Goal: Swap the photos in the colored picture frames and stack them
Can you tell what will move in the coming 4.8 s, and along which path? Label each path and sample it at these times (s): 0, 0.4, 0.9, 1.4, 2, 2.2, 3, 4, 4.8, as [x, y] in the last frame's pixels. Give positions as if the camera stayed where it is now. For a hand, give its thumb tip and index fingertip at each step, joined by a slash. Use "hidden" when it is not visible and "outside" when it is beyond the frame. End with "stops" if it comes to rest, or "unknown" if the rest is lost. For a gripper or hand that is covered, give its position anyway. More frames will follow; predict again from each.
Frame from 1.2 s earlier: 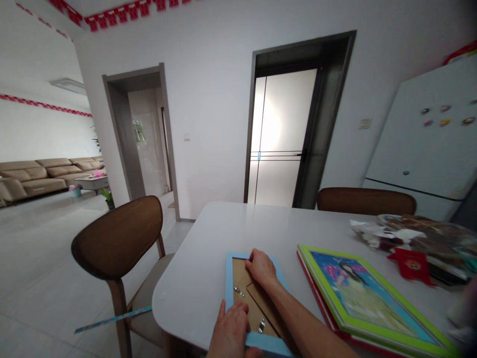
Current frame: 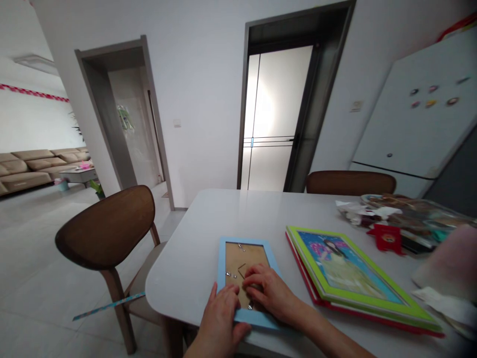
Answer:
light blue picture frame: [250, 279] [249, 280] [249, 281] [248, 280] [284, 255] [318, 242] [311, 251] [241, 217] [241, 218]
lime green picture frame: [348, 271] [348, 271] [348, 271] [348, 271] [348, 271] [348, 271] [307, 259] hidden hidden
red picture frame: [343, 290] [343, 290] [343, 290] [343, 290] [343, 290] [343, 290] [317, 288] [243, 241] hidden
brown backing board of the blue frame: [247, 274] [247, 275] [247, 281] [247, 279] [271, 238] hidden hidden hidden hidden
pink portrait photo with cream back: hidden hidden hidden hidden hidden [318, 240] [311, 250] [241, 216] [241, 216]
left hand: [243, 329]/[244, 306] [242, 328]/[244, 305] [243, 332]/[245, 305] [246, 332]/[244, 305] [280, 281]/[264, 265] [306, 254]/[278, 231] [295, 268]/[274, 255] [234, 212]/[218, 197] [224, 208]/[243, 235]
right hand: [245, 287]/[240, 290] [254, 297]/[245, 302] [240, 244]/[240, 246] [244, 237]/[243, 241] [286, 258]/[274, 260] [340, 243]/[330, 231] [353, 266]/[342, 255] [253, 216]/[259, 194] [265, 208]/[261, 237]

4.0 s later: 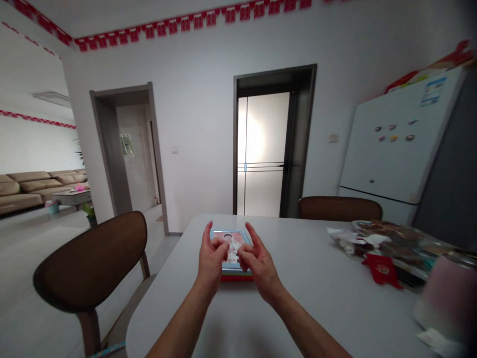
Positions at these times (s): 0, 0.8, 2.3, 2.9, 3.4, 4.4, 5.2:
light blue picture frame: [233, 250] [231, 252] [254, 351] [246, 352] [244, 352] [249, 343] [244, 347]
brown backing board of the blue frame: hidden hidden [254, 343] [248, 351] [244, 350] [247, 338] [242, 326]
left hand: [225, 244]/[210, 228] [215, 240]/[234, 271] outside [223, 352]/[215, 312] outside/[218, 310] [216, 355]/[219, 309] [226, 326]/[223, 310]
right hand: [243, 250]/[249, 225] [254, 242]/[251, 274] [279, 325]/[264, 302] [279, 344]/[266, 315] [262, 336]/[252, 322] outside [257, 350]/[246, 327]

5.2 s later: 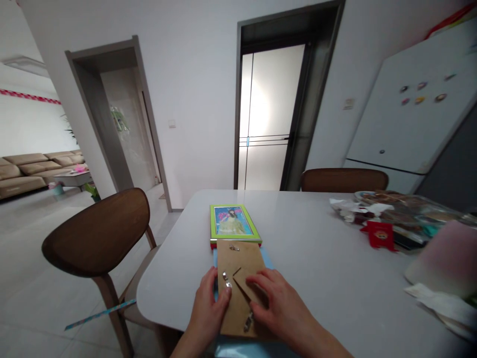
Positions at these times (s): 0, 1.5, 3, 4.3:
light blue picture frame: [243, 301] [269, 302] [269, 312] [269, 312]
brown backing board of the blue frame: [241, 285] [181, 289] [181, 289] [188, 288]
pink portrait photo with cream back: hidden [220, 284] [258, 288] [265, 300]
left hand: [226, 285]/[223, 272] [205, 301]/[199, 278] [231, 301]/[226, 281] [169, 322]/[174, 300]
right hand: [254, 303]/[245, 285] [290, 281]/[286, 260] [276, 275]/[266, 259] [194, 335]/[192, 295]

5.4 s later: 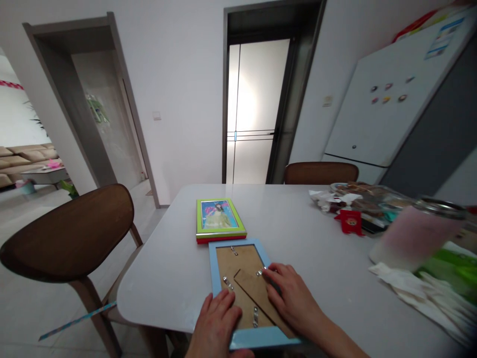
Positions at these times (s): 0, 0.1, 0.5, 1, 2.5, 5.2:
light blue picture frame: [246, 288] [247, 288] [247, 288] [245, 293] [243, 289] [262, 301]
brown backing board of the blue frame: [246, 286] [247, 287] [247, 287] [246, 290] [241, 285] [261, 300]
left hand: [251, 357]/[242, 315] outside/[242, 319] outside/[239, 325] outside/[236, 331] outside/[236, 331] unknown
right hand: [271, 286]/[261, 276] [269, 278]/[260, 273] [269, 278]/[262, 280] [251, 262]/[246, 258] [233, 288]/[226, 291] [282, 248]/[277, 251]

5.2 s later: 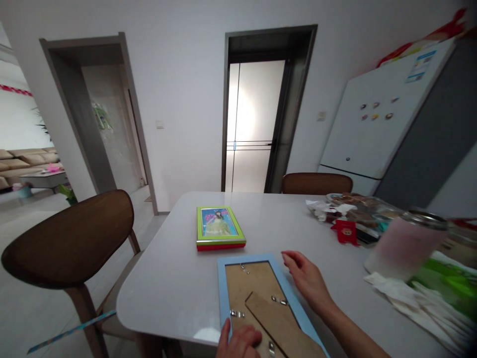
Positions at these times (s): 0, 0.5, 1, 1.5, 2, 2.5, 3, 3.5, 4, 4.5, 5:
light blue picture frame: [261, 306] [293, 270] [304, 251] [302, 263] [294, 262] [302, 265] stops
lime green picture frame: [218, 225] [218, 225] [218, 225] [218, 225] [218, 225] [216, 228] [240, 259] [230, 302] stops
brown backing board of the blue frame: [260, 305] [290, 262] [297, 245] hidden hidden hidden hidden hidden hidden hidden hidden
pink portrait photo with cream back: hidden hidden hidden [303, 261] [293, 260] [302, 263] stops
brown backing board of the green frame: hidden hidden hidden hidden hidden hidden [231, 263] [229, 302] [229, 296] [225, 296] [224, 295]
right hand: [280, 255]/[275, 259] [273, 289]/[265, 283] unknown

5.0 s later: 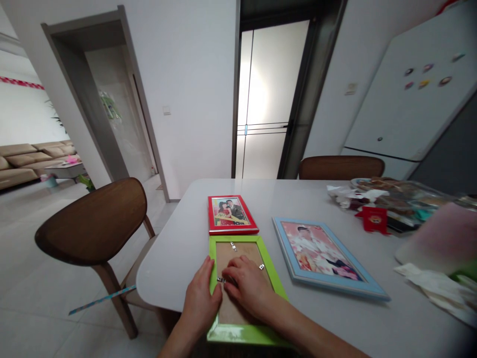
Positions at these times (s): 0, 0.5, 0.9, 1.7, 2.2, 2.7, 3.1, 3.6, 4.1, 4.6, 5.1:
lime green picture frame: [244, 284] [244, 286] [244, 287] [246, 291] [247, 286] [255, 285] [256, 282] [256, 283] [257, 285] [251, 286] [251, 286]
brown backing board of the green frame: [241, 281] [240, 283] [243, 284] [245, 284] [181, 276] [182, 279] [170, 280] stops
photo of woman in yellow dress: hidden hidden hidden hidden [247, 284] [255, 284] [249, 273] [204, 277] [206, 279] [205, 274] [199, 252]
left hand: [216, 284]/[215, 259] [215, 286]/[215, 260] [217, 285]/[216, 260] [221, 276]/[219, 263] [167, 267]/[165, 269] [188, 276]/[183, 257] [280, 319]/[281, 283] [183, 298]/[179, 282] [180, 307]/[178, 288] [217, 316]/[227, 283] [185, 266]/[189, 255]
right hand: [228, 283]/[226, 283] [232, 254]/[231, 255] [234, 250]/[230, 248] [254, 292]/[246, 278] [276, 281]/[271, 262] [283, 273]/[276, 247] [273, 264]/[272, 240] [281, 272]/[275, 250] [280, 277]/[275, 262] [260, 282]/[254, 266] [236, 278]/[227, 272]

